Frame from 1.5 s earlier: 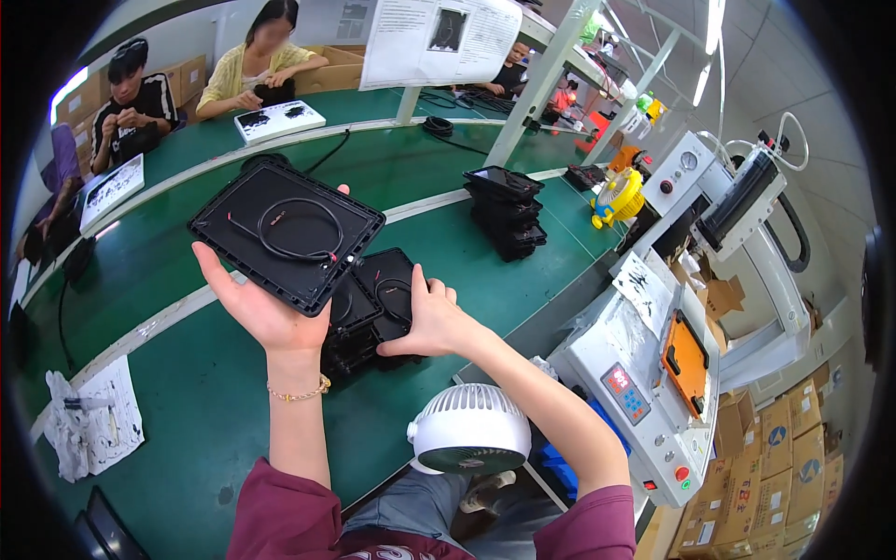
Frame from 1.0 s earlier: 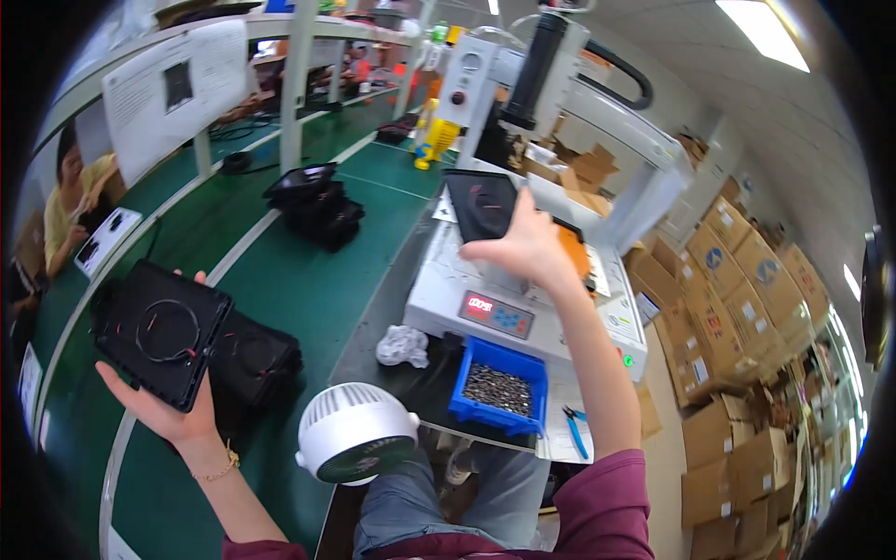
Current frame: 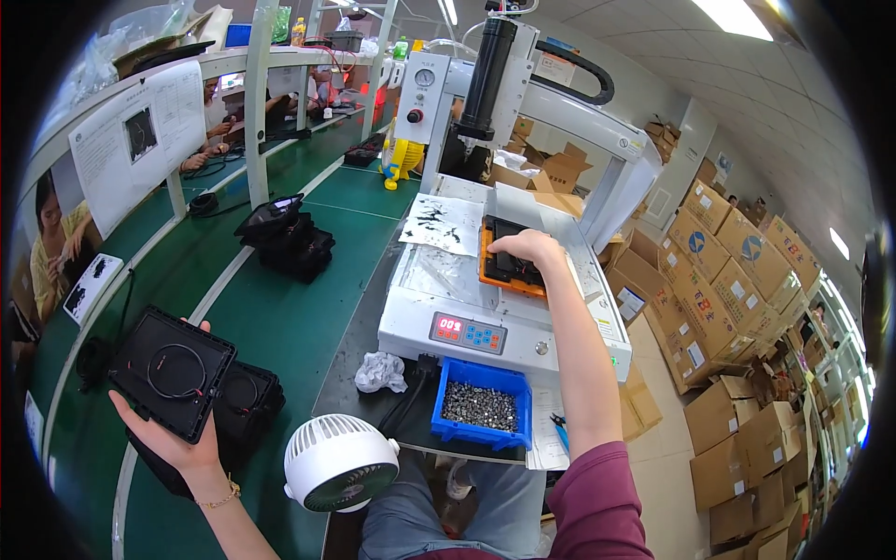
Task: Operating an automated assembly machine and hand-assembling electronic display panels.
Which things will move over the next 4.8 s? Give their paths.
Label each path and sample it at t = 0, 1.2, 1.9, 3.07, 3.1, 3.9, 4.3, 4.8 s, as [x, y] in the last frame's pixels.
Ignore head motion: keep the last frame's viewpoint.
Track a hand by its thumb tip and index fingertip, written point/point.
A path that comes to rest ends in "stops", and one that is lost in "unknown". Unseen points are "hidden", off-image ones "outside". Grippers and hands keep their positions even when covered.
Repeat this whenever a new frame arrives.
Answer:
black panel with coiled cable: [172, 371] [332, 425] [449, 495] [317, 433] [317, 434] [315, 428] [324, 433] [315, 436]
left hand: [118, 379]/[154, 323] [225, 415]/[351, 355] [394, 451]/[461, 448] [247, 448]/[330, 373] [251, 448]/[332, 372] unknown
right hand: [487, 250]/[518, 245] [590, 384]/[607, 360] [453, 479]/[431, 474] [461, 508]/[428, 500] [458, 508]/[428, 502] [477, 523]/[435, 495] [471, 515]/[432, 477] [427, 504]/[420, 504]

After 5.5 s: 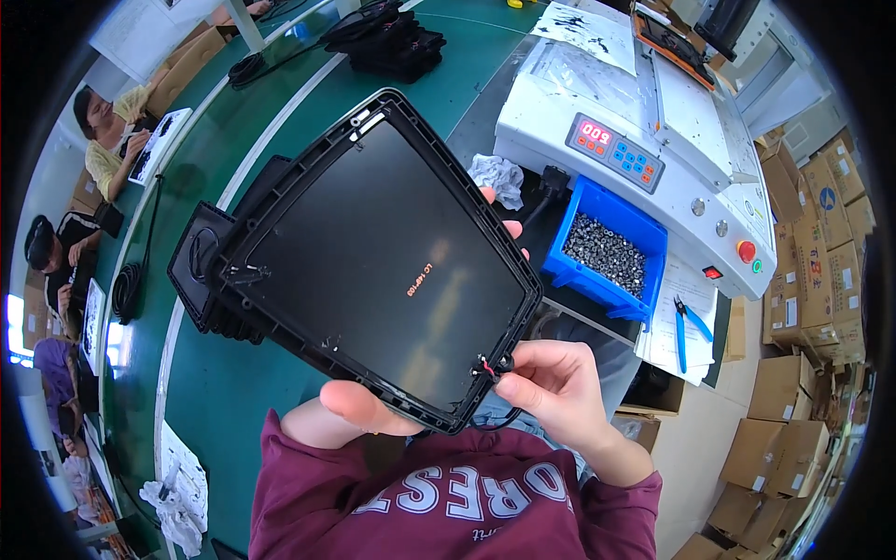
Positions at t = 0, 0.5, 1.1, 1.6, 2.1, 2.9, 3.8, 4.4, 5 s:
black panel with coiled cable: [381, 260] [379, 268] [375, 271] [376, 271] [378, 275] [222, 493] [254, 499] [242, 538] outside
left hand: [276, 395]/[439, 182] [308, 451]/[434, 194] [295, 424]/[410, 186] [277, 367]/[395, 180] unknown
right hand: [497, 381]/[495, 373] [504, 381]/[502, 370] [498, 369]/[498, 365] [499, 369]/[497, 365] [500, 371]/[509, 369] [529, 342]/[501, 326] [531, 318]/[505, 318] [504, 328]/[481, 329] [537, 352]/[519, 342]

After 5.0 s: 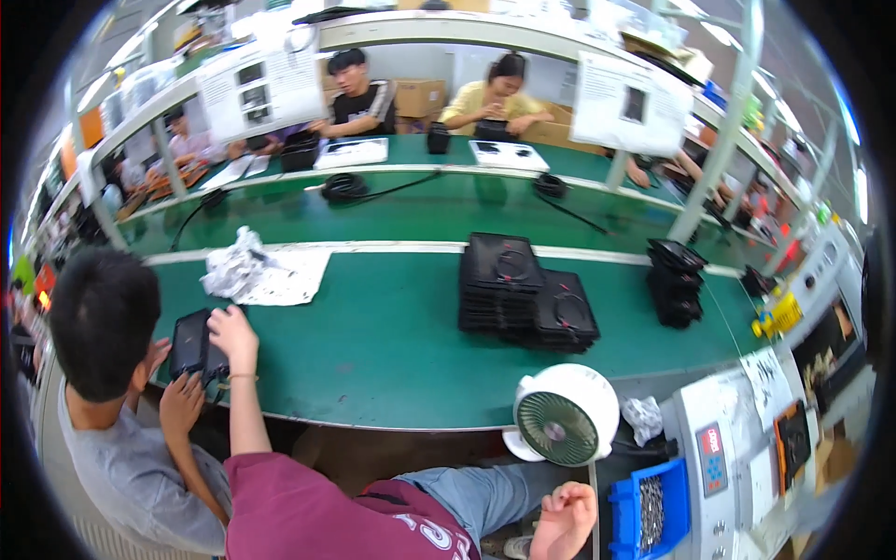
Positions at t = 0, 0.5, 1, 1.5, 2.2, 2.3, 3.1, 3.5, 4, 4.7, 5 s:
black panel with coiled cable: [794, 441] [794, 441] [794, 441] [779, 448] [732, 313] [636, 275] [500, 220] [514, 220] [533, 239] [546, 250] [562, 255]
black panel with coiled cable: [566, 304] [566, 304] [566, 304] [566, 304] [566, 304] [566, 304] [548, 295] [717, 323] [783, 442] stops
left hand: [234, 319]/[226, 314] [476, 488]/[488, 493] [475, 529]/[495, 529] [485, 528]/[501, 529] [620, 346]/[639, 318] [555, 252]/[610, 260] [438, 201]/[494, 184] [463, 189]/[520, 186] [492, 204]/[531, 211] [505, 214]/[546, 224] [517, 215]/[569, 222]
right hand: [575, 502]/[570, 491] [572, 515]/[578, 504] outside [788, 419]/[794, 460] [713, 319]/[776, 301] [616, 294]/[687, 253] [527, 335]/[579, 285] [686, 353]/[759, 321] [762, 436]/[796, 465] [797, 428]/[786, 449] [796, 417]/[789, 419]

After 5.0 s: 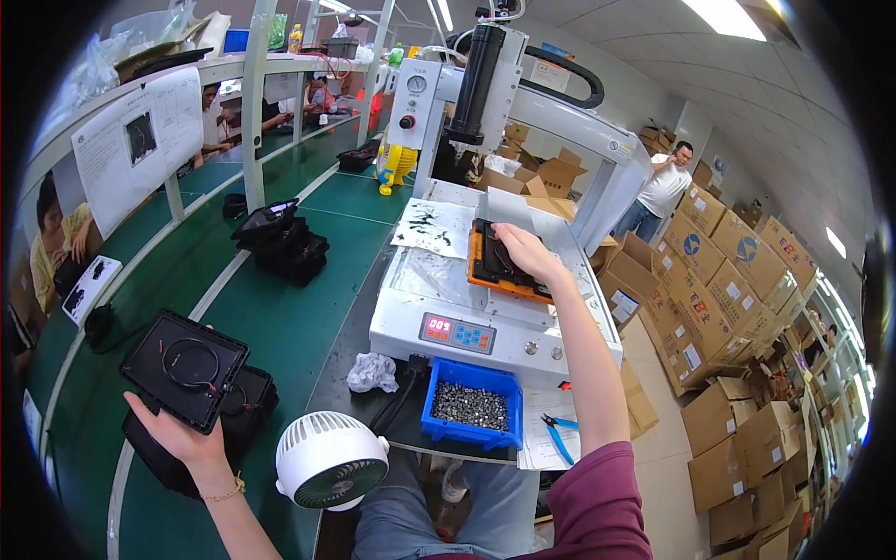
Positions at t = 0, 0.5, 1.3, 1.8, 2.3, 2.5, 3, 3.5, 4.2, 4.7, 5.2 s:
black panel with coiled cable: [183, 367] [203, 374] [456, 460] [463, 473] [367, 419] [368, 420] [378, 430] [383, 434] [374, 438] stops
left hand: [127, 391]/[158, 341] [152, 369]/[209, 319] [386, 423]/[481, 419] [420, 441]/[486, 445] unknown
right hand: [499, 225]/[493, 229] [608, 332]/[607, 318] [558, 420]/[554, 395] [505, 467]/[484, 463] [507, 519]/[470, 495] [488, 508]/[466, 489] [455, 505]/[452, 501] [454, 505]/[453, 507] [451, 498]/[450, 496] stops

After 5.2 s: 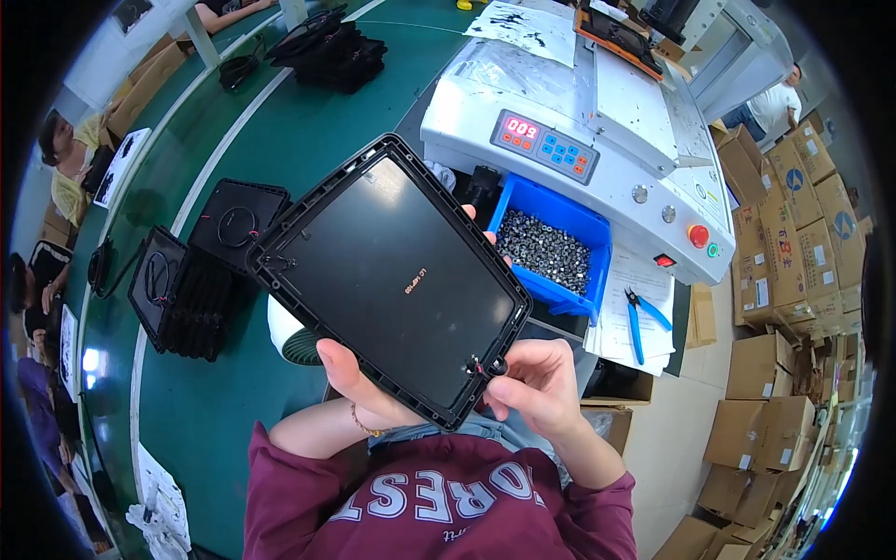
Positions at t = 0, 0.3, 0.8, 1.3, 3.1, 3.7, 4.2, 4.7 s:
black panel with coiled cable: [391, 279] [394, 279] [233, 386] [214, 484] hidden hidden hidden hidden
crumpled white cloth: [424, 186] [424, 186] [424, 186] [424, 186] [424, 186] [446, 62] [577, 328] [540, 370]
left hand: [286, 329]/[419, 196] [287, 324]/[422, 198] [173, 440]/[243, 275] [197, 519]/[204, 498] [404, 194]/[383, 166] [382, 105]/[366, 97] [523, 344]/[561, 274] [522, 368]/[548, 342]
right hand: [487, 385]/[487, 379] [489, 390]/[490, 384] [567, 383]/[503, 322] [527, 345]/[498, 334] [651, 371]/[641, 341] [671, 342]/[625, 281] [602, 452]/[592, 323] [581, 469]/[598, 344]

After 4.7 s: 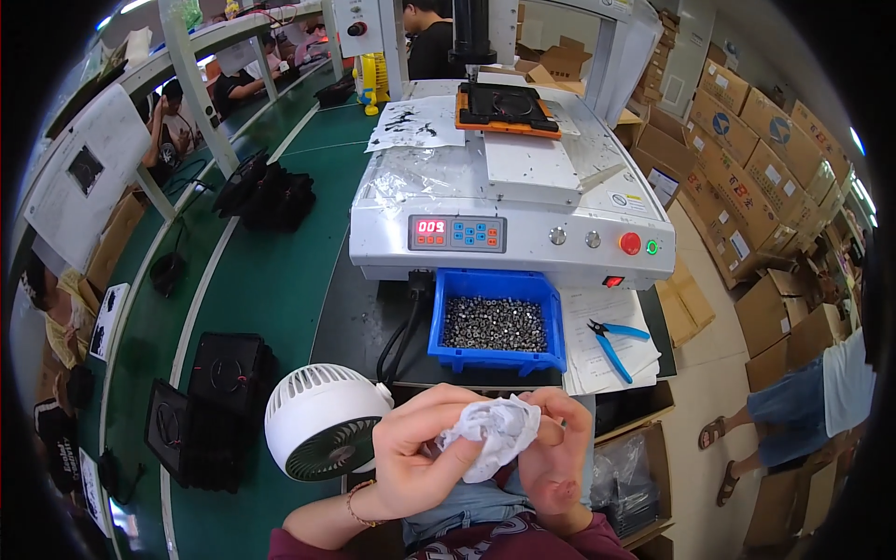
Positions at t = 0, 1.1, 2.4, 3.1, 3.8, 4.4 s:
crumpled white cloth: [493, 434] [511, 414] [498, 391] [480, 396] [506, 392] [513, 410]
left hand: [479, 437]/[493, 408] [484, 420]/[509, 381] [464, 415]/[490, 384] [471, 410]/[473, 363] [485, 405]/[504, 374] [499, 426]/[513, 407]
right hand: [571, 505]/[548, 392] [519, 443]/[586, 384] [520, 438]/[525, 415] [628, 440]/[555, 349] [640, 437]/[595, 356] [666, 412]/[642, 342]

